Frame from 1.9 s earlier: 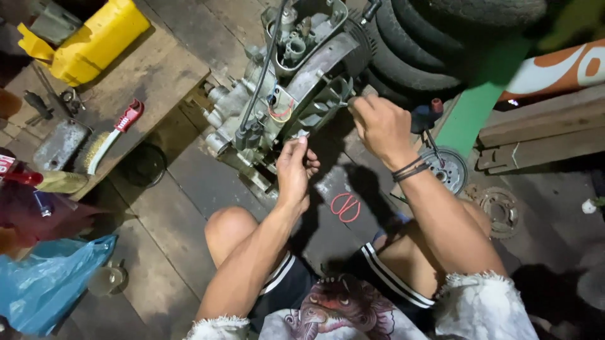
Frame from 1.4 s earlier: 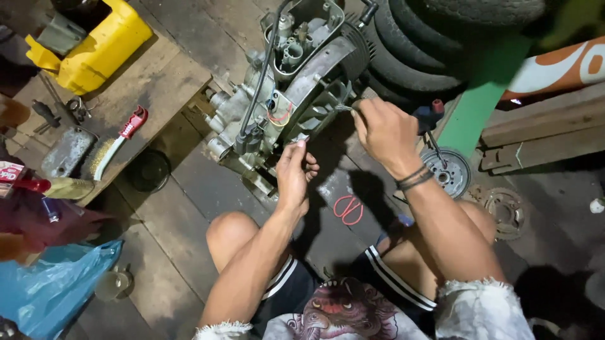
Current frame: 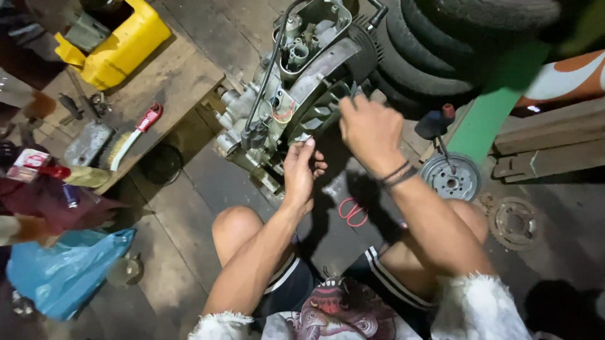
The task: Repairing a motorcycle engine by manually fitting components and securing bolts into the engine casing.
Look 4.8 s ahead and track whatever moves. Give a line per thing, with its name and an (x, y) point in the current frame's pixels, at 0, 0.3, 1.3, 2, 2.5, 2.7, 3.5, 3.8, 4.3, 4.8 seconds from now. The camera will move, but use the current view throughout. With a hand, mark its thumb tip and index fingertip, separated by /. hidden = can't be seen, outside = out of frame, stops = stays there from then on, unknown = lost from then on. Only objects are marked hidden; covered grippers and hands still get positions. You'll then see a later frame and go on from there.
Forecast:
small metal wrench: (338, 100) (364, 91) (344, 118) (353, 115) stops
left hand: (309, 142)/(311, 146) (322, 154)/(319, 143) (321, 169)/(310, 135) (323, 182)/(319, 152) (322, 181)/(319, 151) stops
right hand: (346, 113)/(351, 114) (374, 101)/(379, 96) (357, 120)/(354, 115) (365, 117)/(371, 122) (363, 113)/(369, 118) (358, 116)/(358, 112) (361, 119)/(364, 114) (362, 120)/(366, 114) (361, 116)/(370, 114) (360, 115)/(373, 122)

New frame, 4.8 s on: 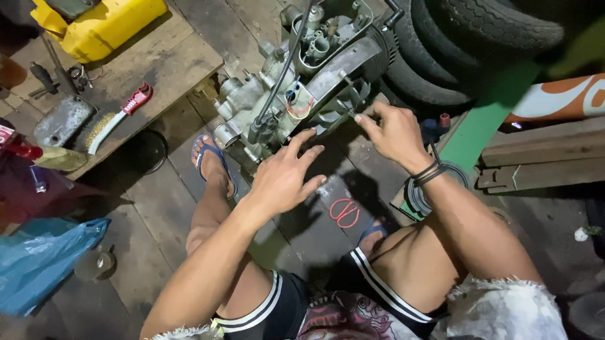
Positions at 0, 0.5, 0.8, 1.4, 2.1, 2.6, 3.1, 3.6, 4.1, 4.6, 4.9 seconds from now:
small metal wrench: (351, 112) (353, 113) (353, 118) (359, 112) (369, 115) (358, 116) (359, 115) (358, 111) (354, 102) (358, 104) (360, 109)
left hand: (322, 177)/(319, 149) (323, 179)/(320, 149) (324, 180)/(321, 151) (321, 179)/(319, 150) (327, 175)/(320, 129) (330, 182)/(326, 134) (331, 178)/(329, 130) (333, 179)/(332, 129) (332, 177)/(330, 128) (336, 180)/(337, 130) (336, 180)/(337, 128)
right hand: (362, 117)/(374, 124) (364, 120)/(374, 124) (362, 123)/(369, 124) (370, 119)/(379, 119) (379, 125)/(382, 119) (364, 122)/(371, 124) (366, 121)/(372, 121) (366, 121)/(372, 123) (359, 114)/(369, 118) (371, 117)/(379, 117) (375, 127)/(376, 122)

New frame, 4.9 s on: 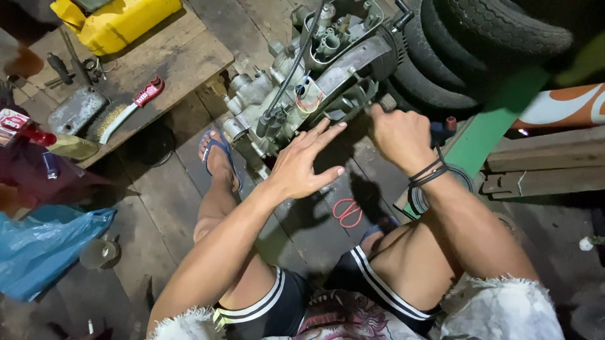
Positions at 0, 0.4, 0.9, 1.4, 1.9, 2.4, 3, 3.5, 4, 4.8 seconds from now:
small metal wrench: (367, 107) (401, 98) (387, 95) (374, 94) (374, 91) (373, 97) (378, 93) stops
left hand: (342, 173)/(344, 123) (344, 171)/(348, 122) (345, 161)/(353, 124) (348, 163)/(356, 129) stops
right hand: (380, 125)/(381, 120) (396, 104)/(409, 97) (392, 103)/(393, 99) (381, 98)/(388, 100) (380, 98)/(387, 100) (377, 105)/(383, 106) (386, 99)/(387, 101) (382, 100)/(384, 101) (384, 90)/(386, 92) (382, 96)/(387, 100)

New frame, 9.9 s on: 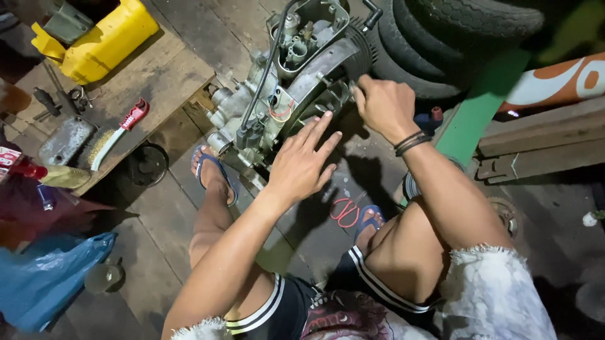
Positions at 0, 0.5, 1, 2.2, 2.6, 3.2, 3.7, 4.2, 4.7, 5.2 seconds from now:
right hand: (359, 91)/(364, 90) (355, 99)/(362, 100) (358, 99)/(363, 98) (360, 95)/(364, 96) (360, 96)/(365, 100) (358, 95)/(361, 98) (355, 97)/(355, 109) (353, 99)/(353, 104) (356, 97)/(356, 101) (356, 99)/(355, 99)

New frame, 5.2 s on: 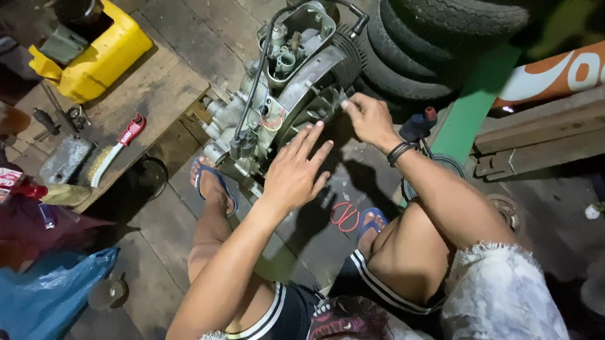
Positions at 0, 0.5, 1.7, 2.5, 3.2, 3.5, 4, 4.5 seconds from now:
small metal wrench: (344, 100) (342, 102) (348, 98) (375, 92) (445, 128) (423, 125) (381, 118) (346, 92)
finned flywheel fan: (318, 112) (317, 112) (317, 113) (336, 142) (336, 142) (336, 142) (336, 142) (313, 112)
left hand: (325, 173)/(330, 142) (326, 173)/(330, 141) (324, 174)/(329, 143) (328, 181)/(330, 162) (329, 182)/(334, 162) (330, 171)/(336, 160) (322, 154)/(320, 137) (300, 130)/(302, 127)
right hand: (348, 106)/(348, 107) (344, 107)/(346, 111) (356, 100)/(357, 100) (377, 96)/(382, 99) (444, 133)/(462, 120) (441, 124)/(439, 129) (388, 123)/(394, 121) (354, 101)/(359, 95)

